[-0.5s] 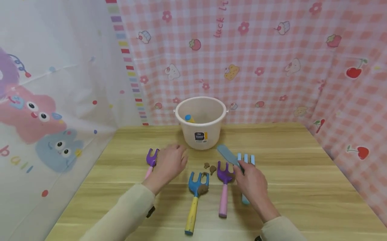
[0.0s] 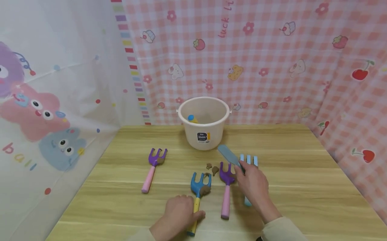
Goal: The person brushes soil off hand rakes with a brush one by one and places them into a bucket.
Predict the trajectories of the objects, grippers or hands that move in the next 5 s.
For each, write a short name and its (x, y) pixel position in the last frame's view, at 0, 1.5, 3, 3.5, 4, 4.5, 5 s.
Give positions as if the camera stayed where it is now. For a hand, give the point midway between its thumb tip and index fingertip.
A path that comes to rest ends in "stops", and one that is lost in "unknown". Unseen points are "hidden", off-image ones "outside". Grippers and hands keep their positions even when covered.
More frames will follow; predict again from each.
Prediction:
blue hand rake with yellow handle: (197, 200) (190, 177) stops
gray-blue cleaning brush: (233, 159) (213, 175) (214, 173) (215, 171) stops
left hand: (194, 206) (186, 183) stops
right hand: (235, 161) (212, 174) (214, 173) (215, 172) stops

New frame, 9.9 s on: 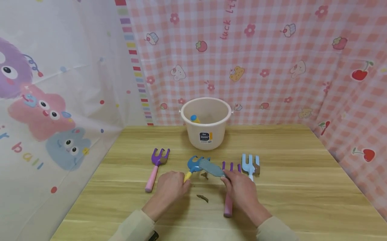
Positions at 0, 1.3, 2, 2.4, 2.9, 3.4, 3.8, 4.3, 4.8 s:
left hand: (184, 180) (184, 180) (186, 180) (185, 180) (185, 175) (185, 174) (188, 173) (192, 177) (191, 179)

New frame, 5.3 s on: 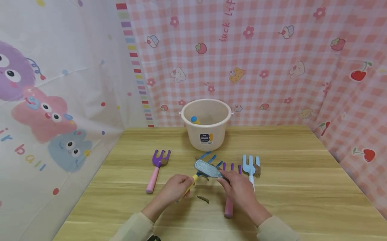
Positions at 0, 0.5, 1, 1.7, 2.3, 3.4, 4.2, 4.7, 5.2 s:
gray-blue cleaning brush: (215, 173) (217, 171) (218, 169) (215, 174) (222, 170) (218, 171) (212, 173) (223, 169) (213, 173)
right hand: (216, 172) (218, 171) (218, 171) (216, 174) (222, 170) (218, 171) (214, 172) (224, 169) (216, 171)

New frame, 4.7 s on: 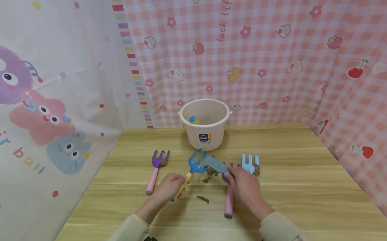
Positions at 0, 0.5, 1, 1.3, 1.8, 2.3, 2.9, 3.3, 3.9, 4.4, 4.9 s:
blue hand rake with yellow handle: (188, 176) (193, 176) (186, 172) (181, 125) (192, 101) (197, 119) (206, 123) stops
purple hand rake with pink handle: (230, 191) (230, 191) (230, 191) (230, 191) (230, 191) (230, 191) (230, 191) (230, 191) (225, 188) (207, 179) (187, 179)
gray-blue cleaning brush: (223, 169) (212, 172) (229, 163) (230, 161) (237, 162) (240, 164) (239, 162) (243, 163) (243, 163) (243, 164) (231, 168)
left hand: (187, 177) (190, 179) (182, 174) (176, 133) (185, 108) (190, 116) (187, 125) (212, 181) (226, 193) (209, 183) (187, 190)
right hand: (223, 168) (215, 171) (229, 165) (231, 164) (239, 166) (241, 167) (241, 166) (244, 166) (244, 167) (245, 167) (231, 171)

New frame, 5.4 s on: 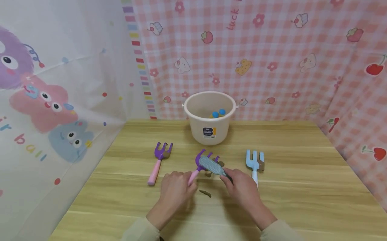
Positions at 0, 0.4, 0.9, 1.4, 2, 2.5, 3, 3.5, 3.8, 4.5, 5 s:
gray-blue cleaning brush: (218, 169) (221, 168) (224, 167) (220, 173) (223, 169) (227, 166) (224, 171) (225, 168) (227, 167) (223, 169) (225, 166)
right hand: (219, 170) (222, 169) (225, 169) (222, 172) (224, 170) (227, 167) (225, 171) (226, 169) (228, 168) (225, 170) (225, 167)

